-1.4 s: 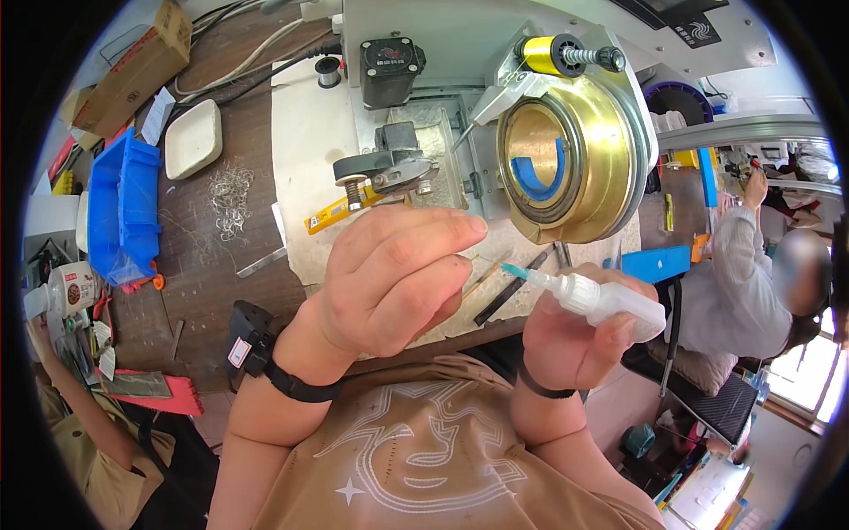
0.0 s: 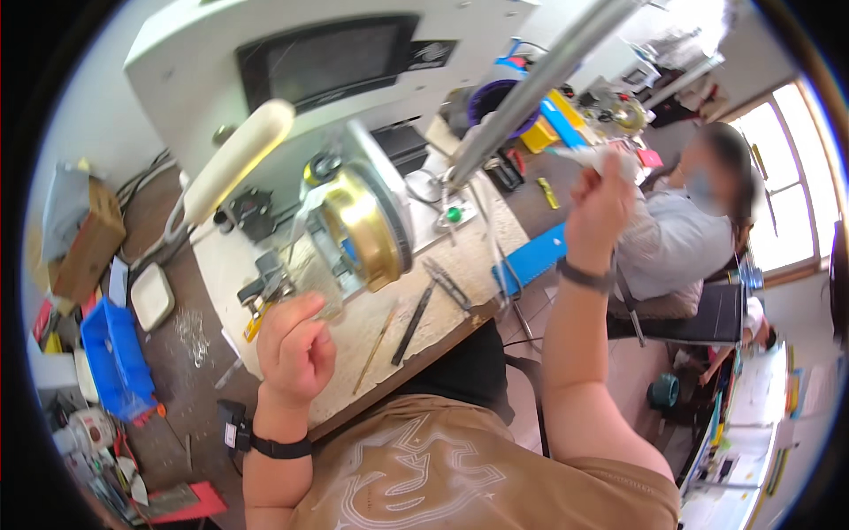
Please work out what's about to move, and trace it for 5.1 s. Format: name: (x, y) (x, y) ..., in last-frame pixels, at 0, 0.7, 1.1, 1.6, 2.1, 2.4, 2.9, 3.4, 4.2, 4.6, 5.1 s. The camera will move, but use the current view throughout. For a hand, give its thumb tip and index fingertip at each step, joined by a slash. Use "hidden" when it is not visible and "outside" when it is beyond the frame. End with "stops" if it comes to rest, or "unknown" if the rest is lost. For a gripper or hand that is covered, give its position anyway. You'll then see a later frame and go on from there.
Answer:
black utility knife: (413, 325) (413, 325) (413, 325) (402, 339) (424, 341) (414, 334) (408, 336) stops
right hand: (610, 154)/(601, 155) (506, 111)/(512, 121) (544, 155)/(544, 156) (430, 331)/(414, 318) (408, 356)/(426, 321) (398, 350)/(411, 315) (393, 349)/(402, 317) (379, 346)/(379, 318) (380, 347)/(381, 319) (383, 353)/(383, 327) (421, 347)/(415, 341)

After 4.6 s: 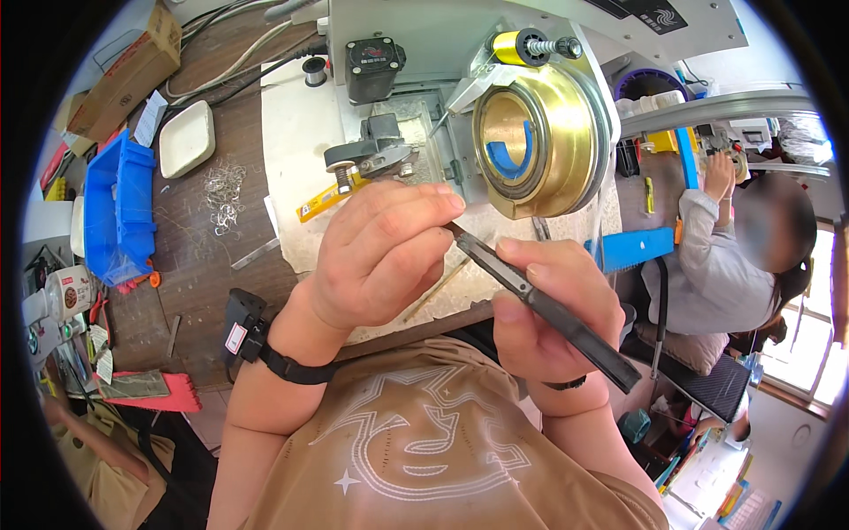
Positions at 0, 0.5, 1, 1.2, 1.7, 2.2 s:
black utility knife: (544, 303) (499, 286) (487, 285) stops
small thin wire-wound ring: hidden (463, 212) (491, 221) (487, 217) (583, 159) (622, 138)
left hand: (433, 230)/(440, 232) (437, 234)/(444, 235) (459, 215)/(453, 211) (467, 215)/(461, 215) (406, 170)/(407, 167) (364, 120)/(357, 117)
right hand: (493, 298)/(531, 272) (507, 299)/(511, 292) (524, 239)/(537, 227) (504, 229)/(515, 217) (554, 209)/(566, 194) (631, 145)/(634, 142)

